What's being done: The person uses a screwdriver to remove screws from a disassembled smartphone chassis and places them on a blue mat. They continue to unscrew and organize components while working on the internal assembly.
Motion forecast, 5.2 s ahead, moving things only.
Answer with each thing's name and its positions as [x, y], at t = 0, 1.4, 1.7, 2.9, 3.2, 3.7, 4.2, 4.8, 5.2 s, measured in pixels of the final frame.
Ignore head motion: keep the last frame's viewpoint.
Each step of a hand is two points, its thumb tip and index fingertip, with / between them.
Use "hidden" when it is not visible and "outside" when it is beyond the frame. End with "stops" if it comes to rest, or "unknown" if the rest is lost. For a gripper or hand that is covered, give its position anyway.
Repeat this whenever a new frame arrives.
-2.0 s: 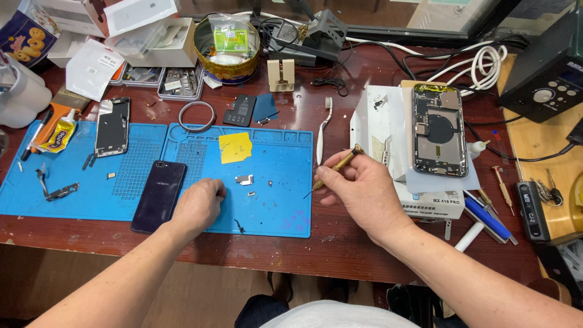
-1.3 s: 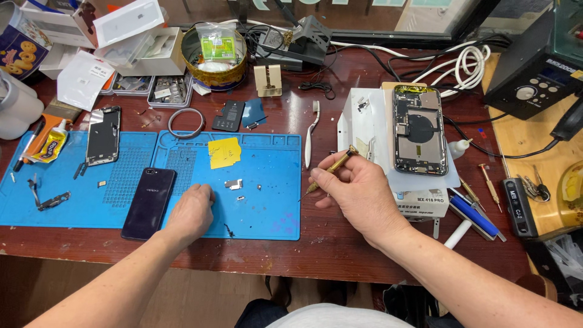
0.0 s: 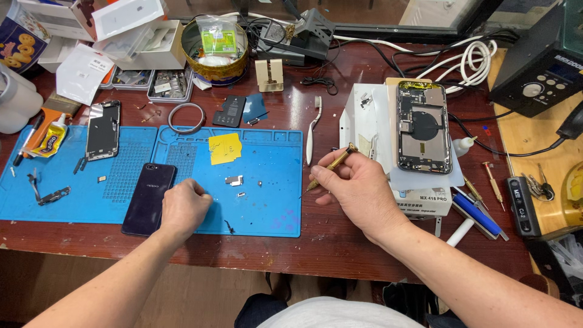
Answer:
brass precision screwdriver: [331, 168] [339, 173] [338, 173] [339, 173] [346, 171] [446, 125] [464, 103] stops
left hand: [205, 197]/[202, 198] [202, 197]/[194, 183] [202, 202]/[194, 186] [196, 199]/[190, 190] [225, 166]/[224, 155] [351, 147]/[343, 133] [386, 143]/[386, 133] stops
right hand: [316, 170]/[317, 170] [323, 176]/[323, 173] [323, 177]/[322, 175] [325, 175]/[323, 173] [332, 171]/[329, 173] [429, 123]/[438, 107] [448, 105]/[509, 53] [444, 106]/[506, 51] [441, 108]/[505, 51]

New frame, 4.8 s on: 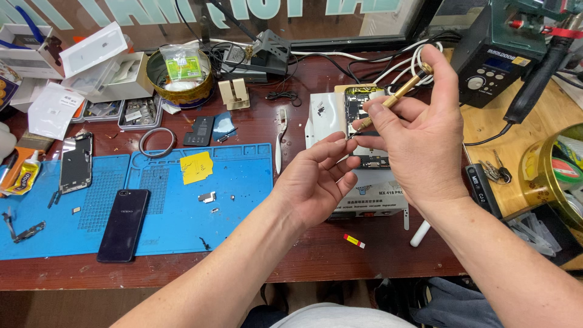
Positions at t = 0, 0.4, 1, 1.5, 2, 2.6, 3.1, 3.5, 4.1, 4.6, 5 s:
brass precision screwdriver: [392, 99] [392, 99] [393, 101] [394, 102] [396, 106] [394, 118] [390, 123] [390, 123] [387, 123] [378, 124] [386, 122]
left hand: [338, 142]/[343, 134] [340, 143]/[342, 135] [339, 142]/[342, 137] [341, 141]/[344, 142] [337, 142]/[345, 142] [354, 156]/[346, 155] [355, 155]/[348, 157] stops
right hand: [374, 104]/[420, 50] [373, 106]/[420, 51] [376, 105]/[422, 53] [377, 108]/[420, 57] [382, 109]/[422, 66] [377, 123]/[421, 82] [371, 128]/[414, 87] [372, 130]/[413, 88] [370, 130]/[407, 87] [363, 133]/[390, 89] [369, 130]/[404, 85]

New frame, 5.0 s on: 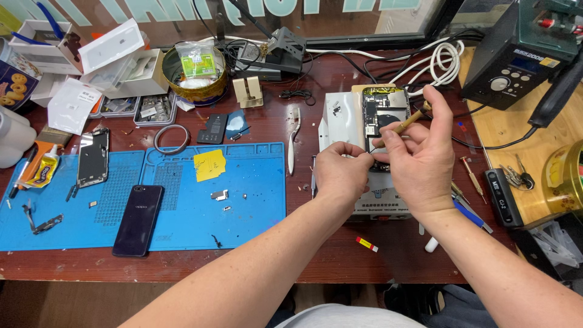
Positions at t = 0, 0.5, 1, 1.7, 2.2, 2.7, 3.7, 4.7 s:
brass precision screwdriver: [404, 126] [405, 125] [394, 127] [378, 131] [380, 128] [402, 124] [425, 117] [441, 159]
brass screwdriver with green band: [457, 190] [457, 190] [457, 190] [457, 190] hidden hidden hidden [453, 157]
left hand: [370, 157]/[365, 160] [371, 157]/[365, 161] [372, 155]/[364, 160] [373, 150]/[363, 162] [371, 154]/[363, 161] [367, 159]/[363, 159] [371, 150]/[365, 154] [415, 144]/[408, 150]
right hand: [386, 133]/[425, 88] [388, 132]/[427, 89] [380, 135]/[410, 90] [367, 144]/[381, 103] [374, 142]/[383, 100] [393, 130]/[427, 85] [413, 123]/[450, 88] [449, 171]/[451, 163]

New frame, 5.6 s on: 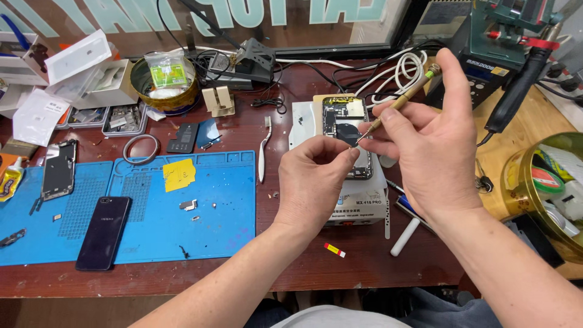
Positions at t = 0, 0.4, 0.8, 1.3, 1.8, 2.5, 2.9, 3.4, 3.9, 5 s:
brass screwdriver with green band: [401, 100] [390, 106] [386, 107] [385, 110] [387, 113] [390, 116] stops
right hand: [386, 110]/[442, 50] [374, 118]/[422, 57] [371, 119]/[413, 59] [369, 121]/[410, 63] [373, 122]/[410, 72] [377, 125]/[415, 76] [378, 124]/[417, 77] [379, 126]/[415, 80] [378, 126]/[415, 79] [381, 125]/[420, 76]

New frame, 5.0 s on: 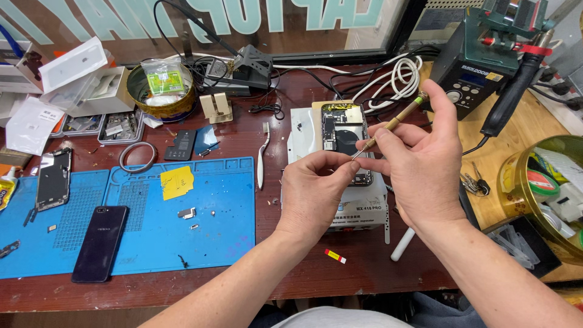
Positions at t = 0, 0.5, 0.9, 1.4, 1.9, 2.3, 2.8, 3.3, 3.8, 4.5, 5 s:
brass screwdriver with green band: [393, 123] [393, 123] [393, 126] [386, 121] [381, 126] [382, 126] [383, 125] [384, 125] [386, 122] [363, 129] [357, 132]
left hand: [356, 164]/[354, 167] [357, 164]/[355, 166] [357, 163]/[354, 166] [347, 164]/[343, 158] [349, 158]/[346, 158] [350, 158]/[347, 160] [351, 158]/[348, 161] [352, 157]/[348, 160] [326, 168]/[318, 161] [340, 166]/[330, 162] [339, 165]/[328, 163]
right hand: [381, 131]/[419, 83] [380, 131]/[419, 83] [383, 130]/[419, 89] [375, 126]/[409, 90] [374, 129]/[409, 95] [373, 130]/[408, 96] [374, 130]/[408, 95] [372, 130]/[409, 94] [372, 130]/[411, 84] [352, 145]/[380, 97] [348, 146]/[372, 98]

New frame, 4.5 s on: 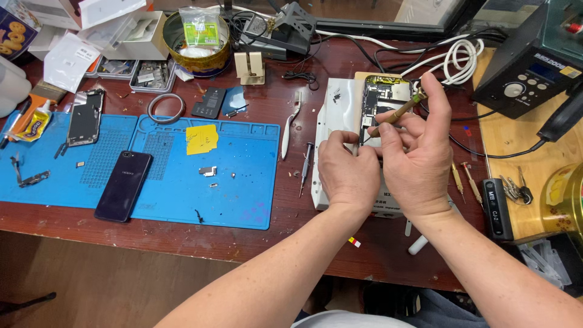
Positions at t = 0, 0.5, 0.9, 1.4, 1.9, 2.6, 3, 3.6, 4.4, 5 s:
brass screwdriver with green band: [399, 111] [392, 113] [390, 114] [388, 115] [380, 119] [380, 118] [381, 120] [378, 120] [372, 120] [369, 120]
right hand: [383, 127]/[426, 77] [378, 127]/[417, 77] [377, 127]/[414, 78] [375, 129]/[410, 80] [371, 132]/[396, 83] [372, 132]/[391, 81] [375, 134]/[396, 83] [370, 135]/[389, 85] [364, 129]/[375, 90] [365, 132]/[368, 92]

